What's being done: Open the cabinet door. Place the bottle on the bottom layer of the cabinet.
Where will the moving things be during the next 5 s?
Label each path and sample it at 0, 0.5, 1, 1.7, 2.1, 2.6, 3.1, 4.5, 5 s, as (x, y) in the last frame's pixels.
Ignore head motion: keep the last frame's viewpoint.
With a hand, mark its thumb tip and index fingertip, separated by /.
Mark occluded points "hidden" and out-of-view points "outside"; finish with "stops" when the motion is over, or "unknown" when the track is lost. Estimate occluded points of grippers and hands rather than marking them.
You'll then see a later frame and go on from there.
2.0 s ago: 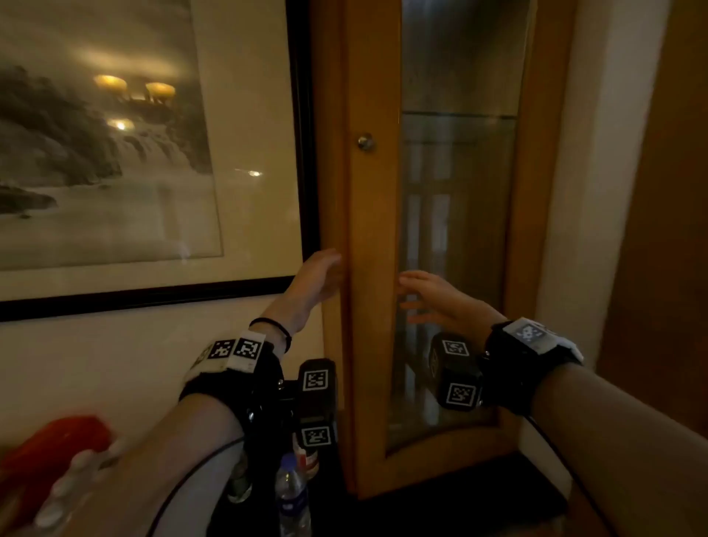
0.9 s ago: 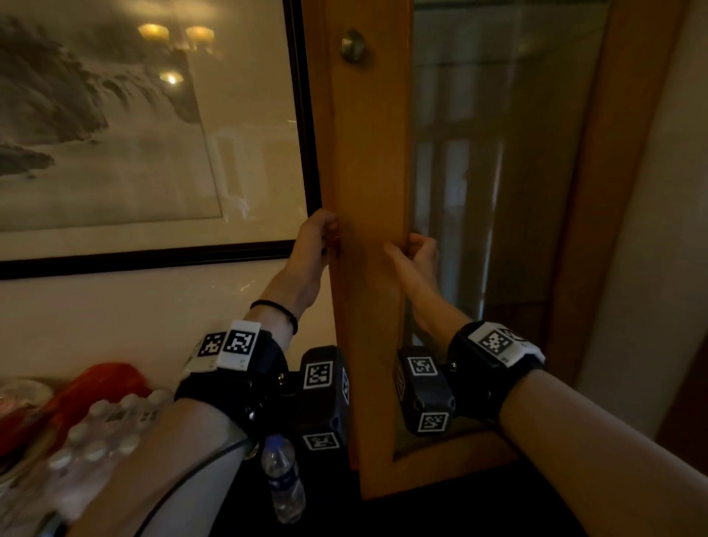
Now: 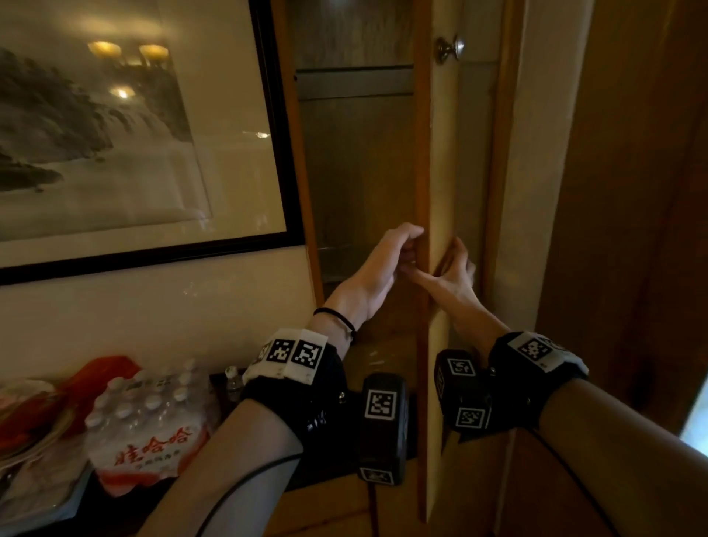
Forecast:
wood-framed glass cabinet door: (459, 216) (564, 233) (650, 241) (673, 259) (650, 258) (514, 265) stops
blue-capped water bottle: (280, 411) (280, 411) (280, 411) (280, 411) (280, 411) (280, 411) (280, 411) (278, 405) (307, 432)
red-capped water bottle: (296, 368) (296, 368) (296, 368) (296, 368) (296, 368) (296, 368) (296, 368) (282, 370) (318, 375)
left hand: (422, 231)/(438, 242) (551, 231)/(537, 223) (658, 245)/(623, 225) (612, 300)/(625, 300) (484, 326)/(506, 327) (293, 365)/(306, 368) (232, 373)/(241, 372) (282, 398)/(283, 391) (319, 397)/(307, 397)
right hand: (400, 265)/(454, 234) (517, 290)/(532, 241) (622, 289)/(619, 263) outside (622, 367)/(696, 344) (310, 411)/(304, 410) (264, 374)/(261, 373) (282, 358)/(282, 354) (316, 353)/(316, 344)

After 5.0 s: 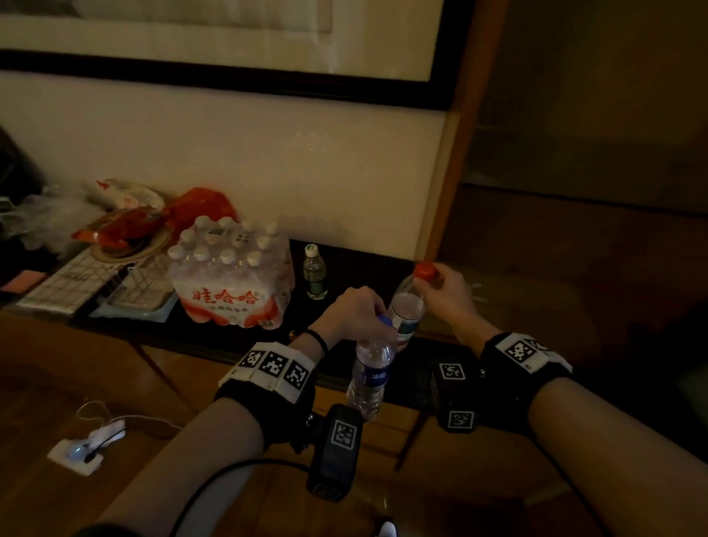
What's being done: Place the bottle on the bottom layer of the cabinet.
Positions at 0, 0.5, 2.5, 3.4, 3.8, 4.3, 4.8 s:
blue-capped water bottle: (372, 371) (459, 346) (476, 263) (467, 263) stops
red-capped water bottle: (407, 307) (511, 323) (548, 267) stops
left hand: (400, 339)/(384, 329) (489, 319)/(471, 309) (486, 238)/(481, 227) (343, 300)/(349, 303) (268, 280)/(270, 279) (262, 250)/(271, 245) (265, 258)/(272, 253)
right hand: (414, 278)/(418, 265) (523, 287)/(532, 274) (558, 249)/(563, 248) (378, 320)/(373, 324) (322, 276)/(322, 272) (303, 255)/(309, 249) (311, 265)/(320, 263)

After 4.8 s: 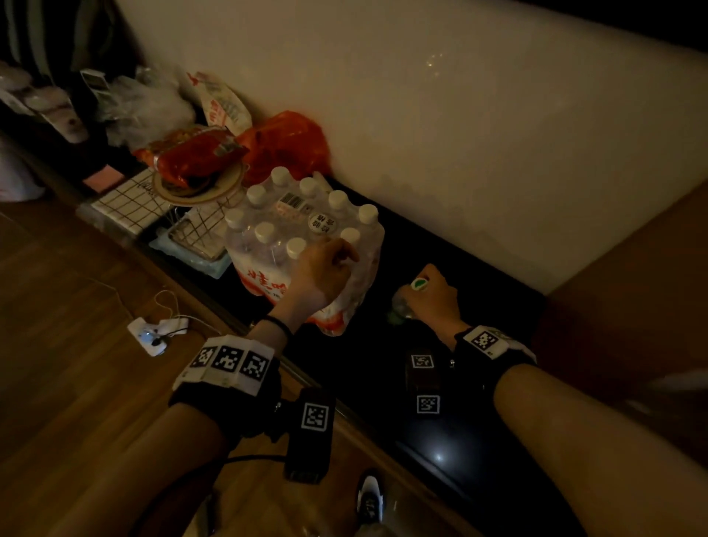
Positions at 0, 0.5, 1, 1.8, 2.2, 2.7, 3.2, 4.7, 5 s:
small white-capped bottle: (407, 301) (410, 424) outside outside outside outside stops
left hand: (343, 269)/(355, 263) (399, 450)/(405, 393) outside/(601, 532) outside outside outside outside outside outside
right hand: (403, 287)/(417, 286) (403, 413)/(421, 403) outside/(677, 532) outside outside outside outside outside outside

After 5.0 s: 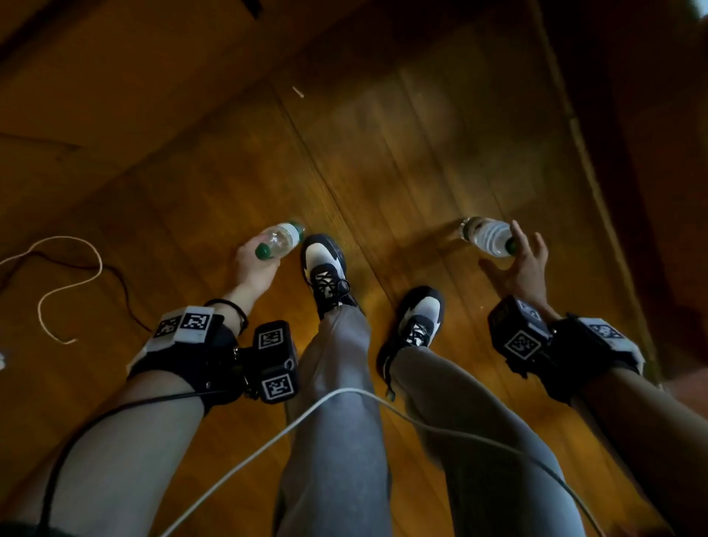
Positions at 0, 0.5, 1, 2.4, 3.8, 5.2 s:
green-capped water bottle: (280, 240) (287, 239) (270, 196) hidden hidden hidden
green-capped water bottle: (489, 236) (471, 244) (524, 243) hidden hidden hidden
left hand: (275, 262)/(271, 239) (286, 258)/(290, 248) (278, 227)/(277, 203) unknown
right hand: (480, 265)/(512, 223) (479, 254)/(486, 244) (513, 247)/(539, 223) unknown

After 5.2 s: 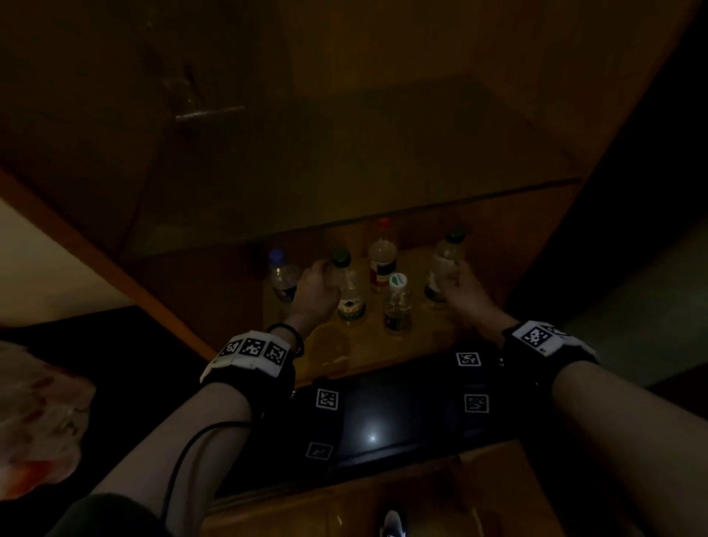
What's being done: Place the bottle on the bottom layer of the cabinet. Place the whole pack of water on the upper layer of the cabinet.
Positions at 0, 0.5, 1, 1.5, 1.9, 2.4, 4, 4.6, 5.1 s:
shrink-wrapped pack of water bottles: (40, 419) (40, 419) (40, 419) (40, 419) (29, 425) (50, 417) (110, 440) (177, 435) (183, 432)
left hand: (337, 287)/(328, 261) (227, 406)/(240, 397) outside outside outside outside outside outside/(24, 466) outside/(19, 465)
right hand: (435, 273)/(443, 261) (327, 398)/(333, 385) outside/(23, 465) outside outside outside (3, 438)/(127, 415) (75, 438)/(165, 431) (108, 430)/(127, 444)

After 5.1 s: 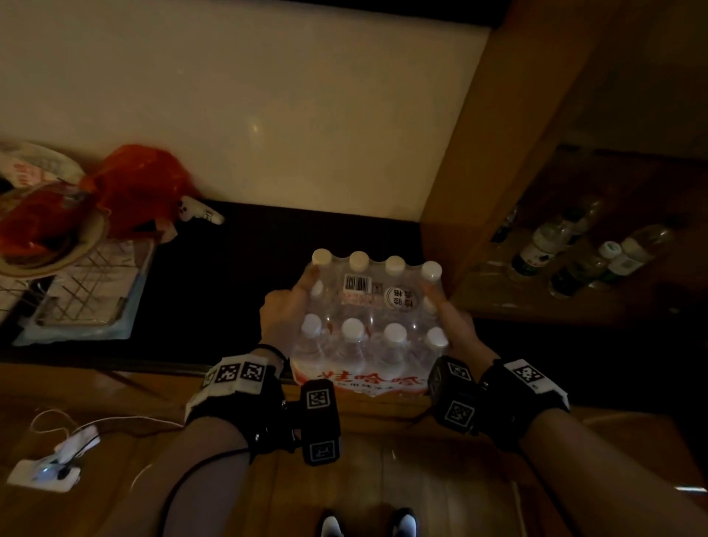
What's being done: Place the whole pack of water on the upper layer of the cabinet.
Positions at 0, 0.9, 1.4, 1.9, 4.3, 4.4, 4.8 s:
shrink-wrapped pack of water bottles: (371, 322) (399, 375) (494, 425) outside outside outside outside
left hand: (318, 260)/(315, 295) (327, 334)/(334, 359) (413, 356)/(422, 385) outside unknown
right hand: (423, 284)/(424, 301) (482, 345)/(470, 352) (588, 396)/(594, 412) outside outside outside outside

